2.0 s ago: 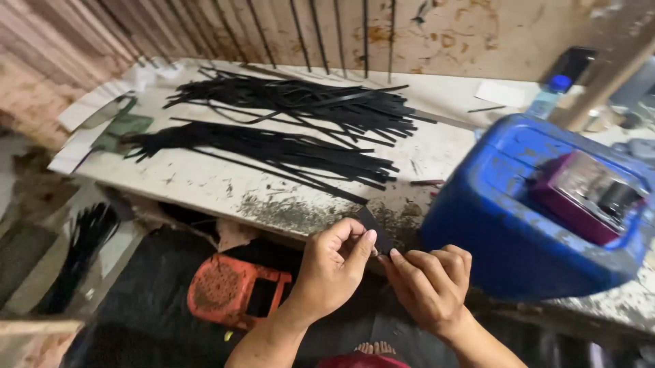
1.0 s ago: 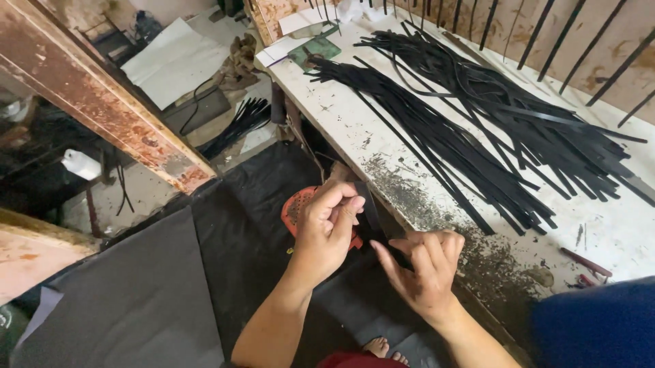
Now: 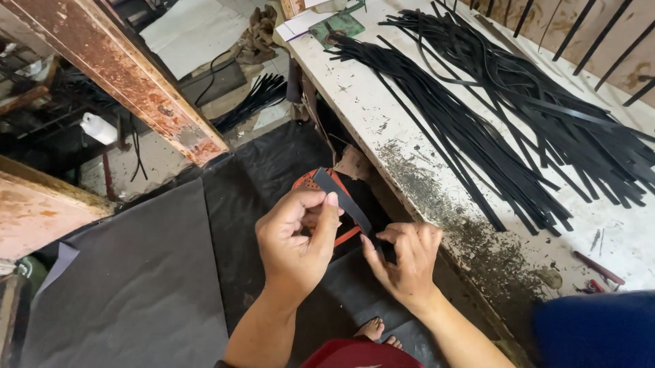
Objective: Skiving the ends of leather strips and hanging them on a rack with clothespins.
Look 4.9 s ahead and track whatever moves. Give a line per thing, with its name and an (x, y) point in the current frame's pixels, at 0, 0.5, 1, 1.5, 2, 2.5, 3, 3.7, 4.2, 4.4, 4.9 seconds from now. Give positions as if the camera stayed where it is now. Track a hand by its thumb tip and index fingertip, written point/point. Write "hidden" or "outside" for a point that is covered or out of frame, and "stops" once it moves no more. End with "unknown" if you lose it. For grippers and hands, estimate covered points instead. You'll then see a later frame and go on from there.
black leather strip: (356, 215) (353, 221) (341, 229) (351, 230) (309, 162) (268, 90) (251, 29) outside outside outside outside
left hand: (331, 198)/(330, 212) (326, 202)/(324, 217) (288, 206)/(285, 218) (261, 210)/(261, 210) (229, 182)/(226, 176) (205, 142)/(200, 141) (209, 86)/(206, 87) (203, 37)/(198, 35) (202, 37)/(196, 35) (205, 32)/(199, 31) outside
right hand: (364, 238)/(382, 237) (357, 244)/(376, 243) (367, 250)/(379, 254) (380, 237)/(389, 239) (349, 160)/(354, 165) (297, 82)/(301, 88) (266, 22)/(271, 25) outside outside outside outside

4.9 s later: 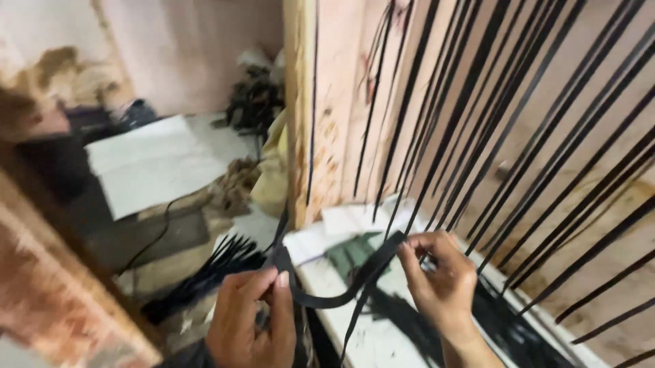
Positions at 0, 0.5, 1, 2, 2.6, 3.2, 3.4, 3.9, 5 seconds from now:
black leather strip: (381, 258) outside outside outside outside outside outside outside outside
left hand: (279, 274)/(277, 273) outside unknown
right hand: (404, 243)/(408, 251) (567, 61)/(578, 71) (618, 109)/(637, 132) unknown

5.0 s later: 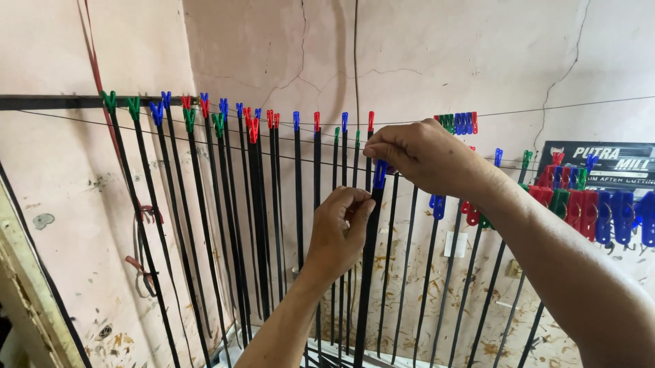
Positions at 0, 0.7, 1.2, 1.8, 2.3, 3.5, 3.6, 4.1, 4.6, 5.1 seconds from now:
black leather strip: (364, 291) (364, 284) (306, 278) (229, 293) (179, 290) (79, 247) (74, 243) (61, 242) (57, 245) (47, 239)
blue clothespin: (381, 170) (375, 163) (308, 154) (228, 143) (162, 137) (26, 116) (21, 115) outside stops
left hand: (369, 205)/(374, 203) (354, 228)/(351, 209) (297, 267)/(300, 251) (220, 268)/(228, 256) (161, 266)/(174, 257) (35, 241)/(69, 241) (32, 236)/(65, 238) (29, 233)/(63, 238) (28, 233)/(51, 237) (26, 237)/(41, 238)
right hand: (369, 145)/(364, 151) (370, 152)/(368, 142) (299, 143)/(302, 136) (223, 114)/(251, 143) (160, 107)/(186, 130) (12, 93)/(36, 101) (9, 93)/(32, 101) outside outside outside

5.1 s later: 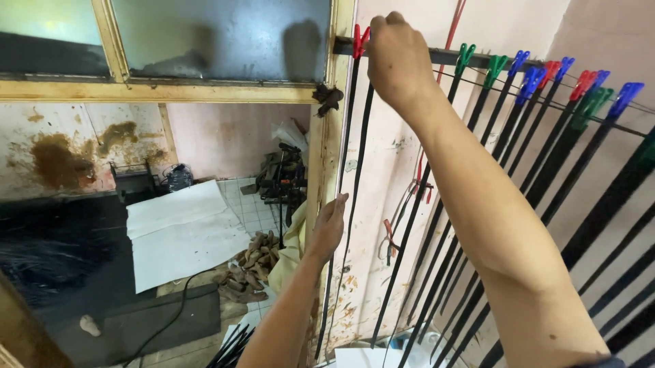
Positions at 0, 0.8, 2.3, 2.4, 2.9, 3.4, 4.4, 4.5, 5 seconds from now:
black leather strip: (353, 204) (332, 251) (332, 251) (332, 251) (332, 251) (332, 251) hidden hidden hidden
blue clothespin: (377, 65) (402, 85) hidden hidden hidden hidden hidden hidden hidden
left hand: (341, 196)/(347, 194) outside outside outside outside outside outside outside unknown
right hand: (371, 45)/(378, 41) outside outside outside outside outside outside outside outside

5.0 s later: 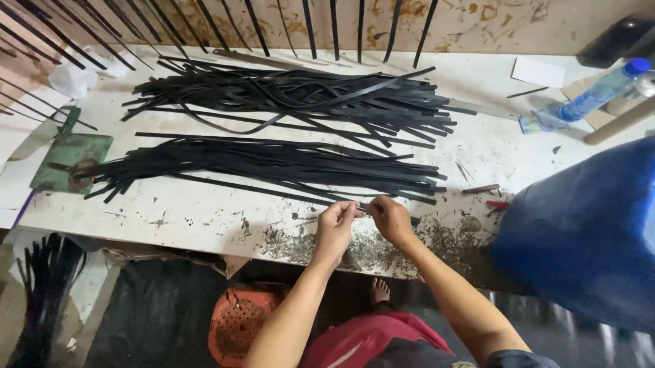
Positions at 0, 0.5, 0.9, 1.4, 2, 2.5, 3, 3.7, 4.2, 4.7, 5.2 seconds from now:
black leather strip: (297, 197) (303, 190) (308, 187) (364, 171) (462, 179) (624, 198) outside (618, 200) (557, 199) (527, 158) (474, 156)
left hand: (353, 206)/(360, 205) (361, 189)/(364, 186) (370, 189)/(371, 182) (434, 180)/(431, 180) (525, 214)/(540, 188) outside outside (632, 218)/outside (599, 217)/(615, 198) (514, 171)/(518, 167) (474, 176)/(469, 163)
right hand: (369, 209)/(370, 207) (377, 217)/(377, 207) (382, 210)/(382, 203) (469, 196)/(473, 185) (597, 230)/(594, 220) outside outside outside outside (524, 201)/(523, 192) (489, 195)/(490, 185)

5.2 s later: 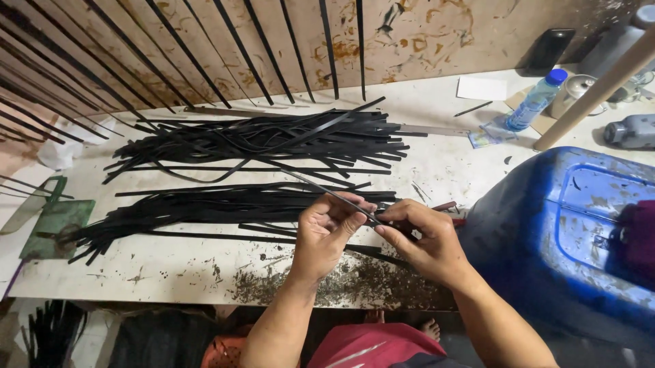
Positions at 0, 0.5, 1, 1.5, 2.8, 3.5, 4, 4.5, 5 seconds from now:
black leather strip: (343, 199) (345, 211) (379, 221) (412, 224) (425, 232) (435, 237) (450, 235) (580, 254) outside
left hand: (364, 212)/(361, 200) (337, 221)/(339, 223) (366, 222)/(366, 213) (399, 227)/(404, 217) (408, 231)/(418, 227) (392, 224)/(427, 223) (417, 228)/(427, 225) (563, 257)/(571, 245) outside
right hand: (379, 229)/(379, 220) (394, 225)/(391, 215) (417, 235)/(416, 220) (419, 235)/(420, 225) (439, 241)/(437, 233) (448, 251)/(453, 249) (487, 260)/(490, 262) (639, 277)/(624, 277) outside

